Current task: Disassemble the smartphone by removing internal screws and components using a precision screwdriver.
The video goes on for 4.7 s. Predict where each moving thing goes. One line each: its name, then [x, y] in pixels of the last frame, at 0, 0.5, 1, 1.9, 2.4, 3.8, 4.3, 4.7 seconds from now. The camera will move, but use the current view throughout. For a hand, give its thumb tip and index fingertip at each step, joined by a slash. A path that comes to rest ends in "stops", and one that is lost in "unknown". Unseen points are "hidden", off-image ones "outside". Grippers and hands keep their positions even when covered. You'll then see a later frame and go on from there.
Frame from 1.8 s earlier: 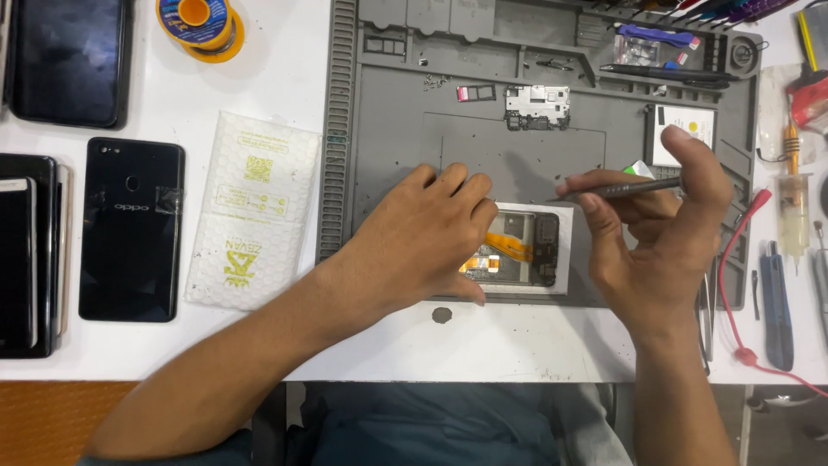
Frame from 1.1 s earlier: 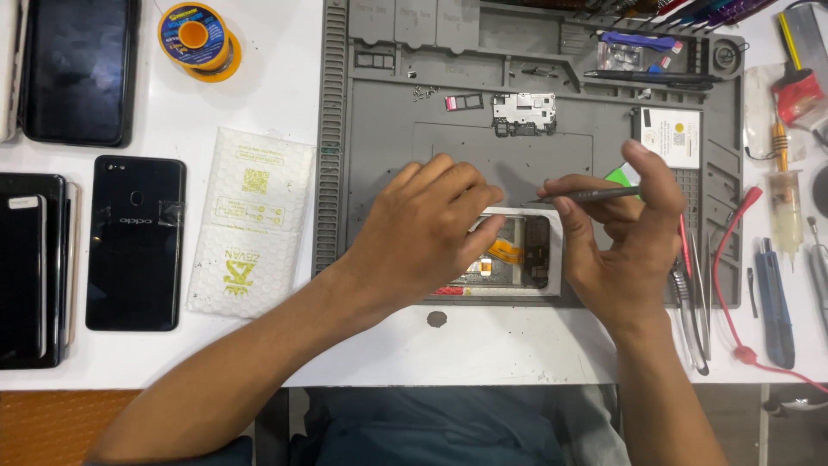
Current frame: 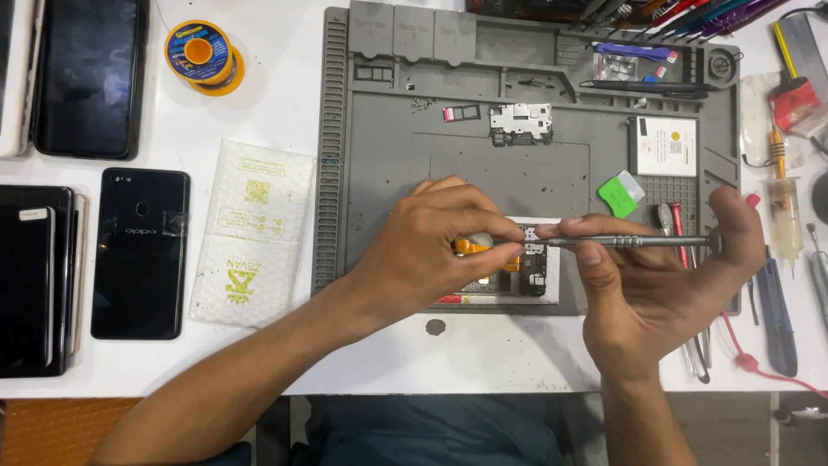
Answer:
silver precision screwdriver: [626, 242] [563, 268] [643, 266] [648, 281] [604, 315] [581, 312] [577, 313] [572, 313]
left hand: [520, 252]/[522, 244] [505, 227]/[491, 238] [538, 265]/[530, 262] [545, 283]/[537, 254] [510, 289]/[515, 279] [498, 238]/[504, 224] [477, 226]/[482, 211] [479, 201]/[473, 205]
right hand: [587, 236]/[711, 196] [542, 269]/[599, 260] [603, 259]/[755, 234] [616, 266]/[801, 273] [571, 312]/[670, 304] [548, 321]/[601, 292] [540, 323]/[600, 284] [536, 306]/[575, 294]

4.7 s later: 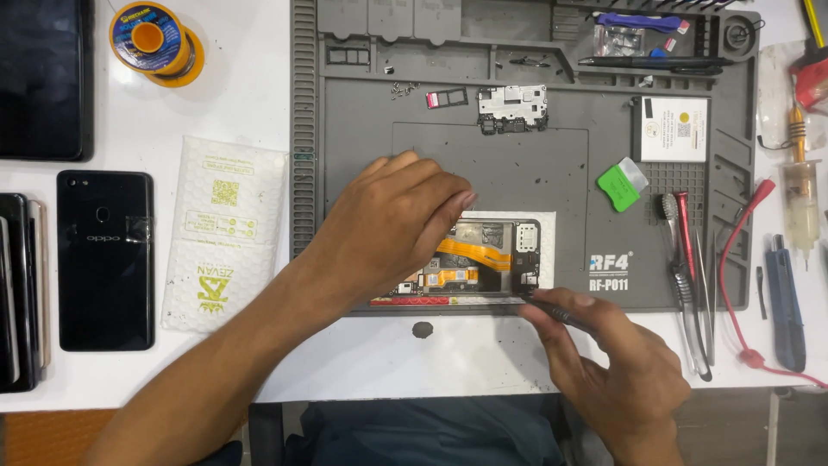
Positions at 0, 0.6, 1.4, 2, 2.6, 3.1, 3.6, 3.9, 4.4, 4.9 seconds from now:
silver precision screwdriver: [567, 317] [646, 211] [562, 190] [577, 201] [569, 221] [552, 231] [617, 229] [607, 224] stops
left hand: [465, 199]/[460, 201] [464, 220]/[448, 217] [451, 212]/[463, 203] [480, 220]/[478, 220] [468, 209]/[470, 216] [474, 211]/[476, 210] [507, 317]/[519, 245] [501, 312]/[519, 243] stops
right hand: [529, 309]/[570, 297] [593, 190]/[702, 164] [541, 182]/[608, 138] [562, 192]/[636, 146] [546, 215]/[623, 187] [522, 226]/[586, 207] [596, 221]/[672, 190] [581, 218]/[633, 185] stops

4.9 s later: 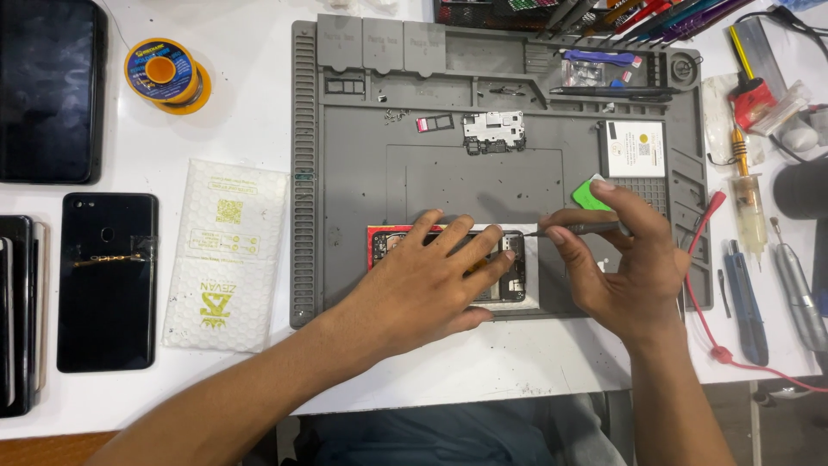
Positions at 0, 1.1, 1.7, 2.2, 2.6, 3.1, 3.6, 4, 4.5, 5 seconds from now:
silver precision screwdriver: [578, 228] [598, 210] [591, 214] [590, 256] [591, 261] [584, 269] [583, 265] [585, 227] [576, 229] [578, 221]
left hand: [488, 316]/[506, 253] [484, 249]/[483, 238] [480, 245]/[477, 239] [498, 264]/[501, 256] [496, 258]/[498, 253] [488, 247]/[488, 252] [506, 273]/[501, 224] [495, 303]/[485, 239] [495, 306]/[486, 239] [495, 311]/[487, 237]
right hand: [558, 226]/[597, 195] [577, 205]/[633, 171] [569, 212]/[627, 173] [571, 252]/[651, 223] [571, 253]/[654, 234] [560, 261]/[637, 255] [558, 258]/[631, 248] [564, 222]/[638, 177] [554, 233]/[588, 192] [536, 216]/[595, 190]

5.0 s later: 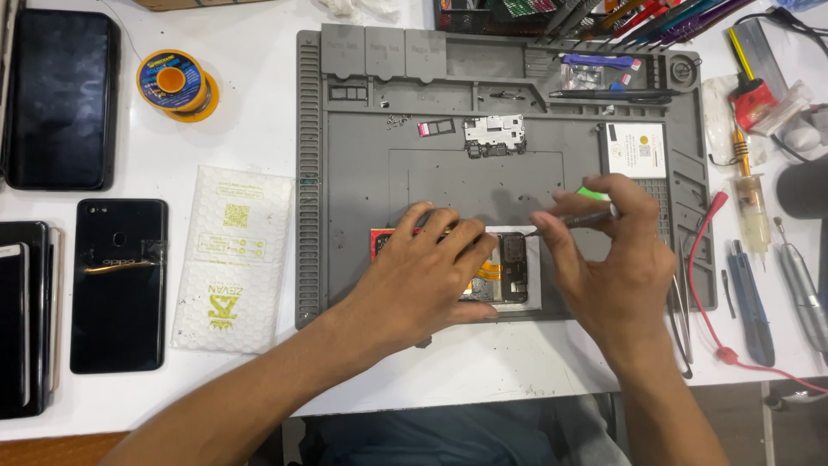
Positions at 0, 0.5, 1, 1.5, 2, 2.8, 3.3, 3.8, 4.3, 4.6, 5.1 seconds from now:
silver precision screwdriver: [577, 221] [575, 221] [565, 223] [556, 227] [560, 227] [502, 140] [449, 82] [495, 103] [616, 255] [614, 258] [609, 262]
left hand: [496, 312]/[488, 239] [494, 312]/[486, 241] [496, 310]/[487, 238] [496, 312]/[484, 241] [497, 310]/[485, 239] [496, 312]/[478, 244] [496, 311]/[476, 246] [503, 279]/[480, 240] [517, 284]/[512, 259] [505, 269]/[508, 258] [499, 267]/[503, 256]
right hand: [535, 218]/[593, 191] [533, 228]/[594, 190] [518, 245]/[578, 196] [529, 247]/[567, 199] [540, 241]/[573, 217] [463, 150]/[523, 115] [419, 85]/[466, 53] [465, 102]/[520, 70] [576, 249]/[672, 240] [571, 253]/[669, 244] [560, 252]/[662, 247]

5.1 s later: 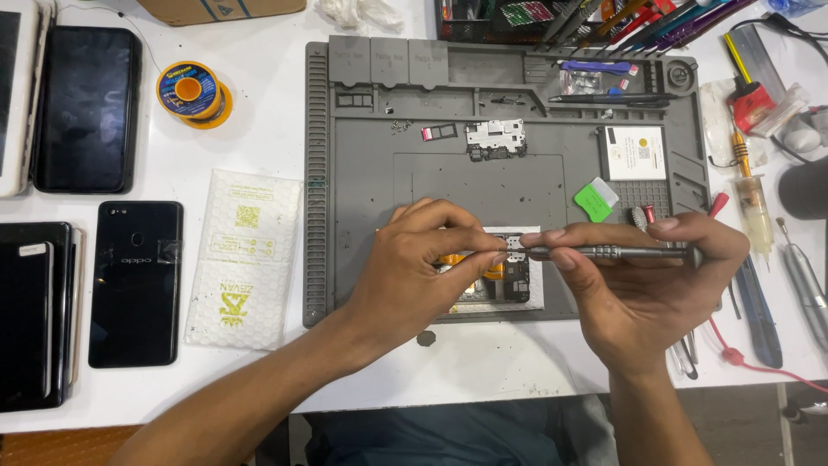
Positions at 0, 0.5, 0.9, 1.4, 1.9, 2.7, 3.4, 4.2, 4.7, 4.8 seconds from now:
silver precision screwdriver: [603, 251] [593, 255] [572, 257] [552, 263] [549, 261] [552, 253] [556, 257] [547, 254] [548, 257] [553, 257]
left hand: [499, 261]/[503, 251] [510, 293]/[501, 218] [497, 314]/[496, 235] [496, 313]/[497, 237] [496, 312]/[494, 246] stops
right hand: [557, 244]/[653, 234] [548, 243]/[626, 242] [541, 255]/[590, 224] [510, 276]/[536, 257] [504, 270]/[564, 245] [507, 270]/[577, 239] [514, 269]/[584, 239] [511, 274]/[570, 250] [517, 273]/[571, 253] [517, 264]/[574, 245]

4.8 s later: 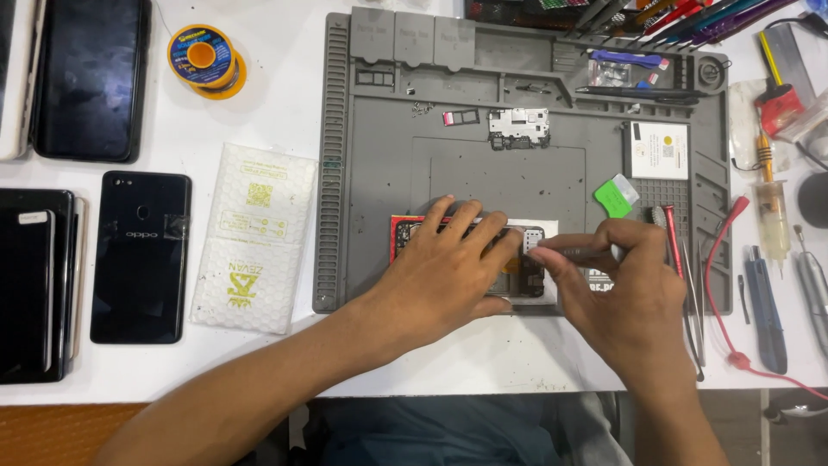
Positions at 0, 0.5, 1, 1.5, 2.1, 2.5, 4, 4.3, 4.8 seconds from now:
silver precision screwdriver: [577, 254] [573, 257] [599, 226] [492, 69] [488, 78] [579, 130] [588, 199] stops
left hand: [511, 308]/[511, 236] [508, 307]/[517, 237] [511, 307]/[514, 232] [508, 309]/[508, 234] [510, 309]/[507, 237] [494, 220]/[487, 212] [492, 202]/[486, 205] [494, 203]/[487, 206] [497, 205]/[489, 199]
right hand: [538, 258]/[601, 242] [545, 263]/[598, 251] [552, 232]/[618, 215] [461, 69]/[519, 51] [459, 79]/[512, 60] [541, 126]/[624, 115] [547, 199]/[638, 188] stops

